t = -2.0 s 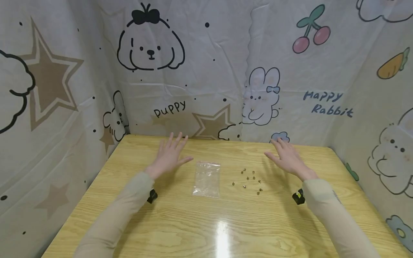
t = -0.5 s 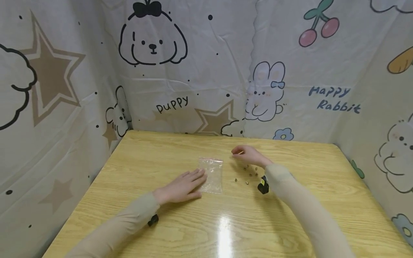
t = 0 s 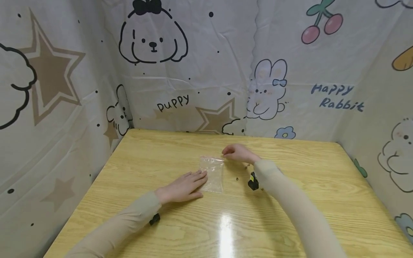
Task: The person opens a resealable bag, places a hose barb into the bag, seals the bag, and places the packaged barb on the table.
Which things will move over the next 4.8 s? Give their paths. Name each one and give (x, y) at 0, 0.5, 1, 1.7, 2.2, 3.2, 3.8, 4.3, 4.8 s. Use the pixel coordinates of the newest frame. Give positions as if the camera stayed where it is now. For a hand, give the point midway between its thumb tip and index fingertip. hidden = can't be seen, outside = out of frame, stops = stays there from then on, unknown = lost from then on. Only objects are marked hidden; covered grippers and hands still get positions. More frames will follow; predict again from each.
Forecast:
left hand: (205, 184) (206, 183) (204, 180) (202, 179) (201, 179) (204, 180) (207, 178) (214, 175) (216, 173)
right hand: (223, 154) (221, 159) (224, 163) (221, 165) (222, 172) (223, 175) (222, 175) (220, 174) (218, 173)

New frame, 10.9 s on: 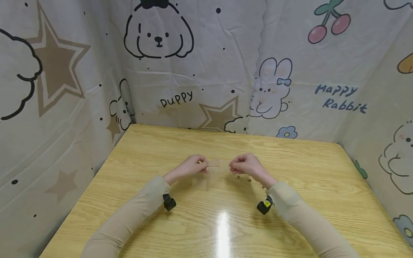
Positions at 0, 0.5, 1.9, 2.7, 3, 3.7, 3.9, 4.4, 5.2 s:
left hand: (206, 166) (212, 161) (222, 165) (220, 164) (220, 166) (221, 168) (221, 168) (221, 166) (219, 164)
right hand: (229, 164) (227, 162) (225, 161) (228, 161) (228, 159) (221, 169) (221, 170) (221, 167) (231, 158)

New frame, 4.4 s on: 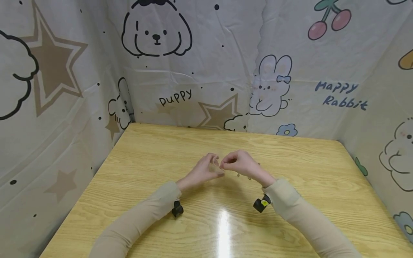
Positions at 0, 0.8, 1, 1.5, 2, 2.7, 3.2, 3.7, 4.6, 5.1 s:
small brass hose barb: hidden hidden hidden (265, 173) (265, 173) (266, 174) (262, 165) (245, 157) (218, 158) hidden
right hand: (220, 165) (230, 156) (237, 156) (256, 161) (263, 170) (264, 171) (260, 164) (243, 157) (219, 156) (232, 151)

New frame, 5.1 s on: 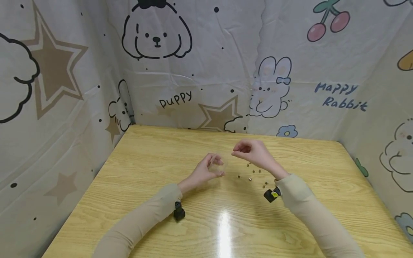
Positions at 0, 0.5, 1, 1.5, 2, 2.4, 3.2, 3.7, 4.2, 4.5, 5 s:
small brass hose barb: (260, 165) (260, 165) (260, 165) (260, 165) (259, 165) (256, 160) (230, 158) (221, 159) hidden hidden hidden
right hand: (232, 153) (253, 158) (258, 161) (257, 163) (257, 164) (254, 160) (229, 156) (221, 158) (236, 156) (251, 164) (265, 178)

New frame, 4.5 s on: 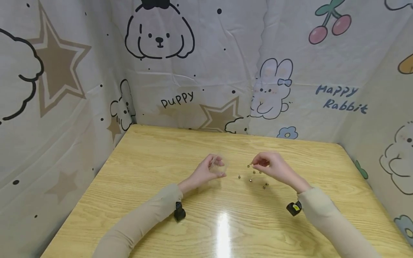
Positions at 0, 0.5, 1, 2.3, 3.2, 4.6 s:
small brass hose barb: (267, 184) (267, 184) (266, 184) (224, 162) hidden hidden
right hand: (251, 165) (265, 179) (264, 183) (225, 161) (247, 168) (259, 183)

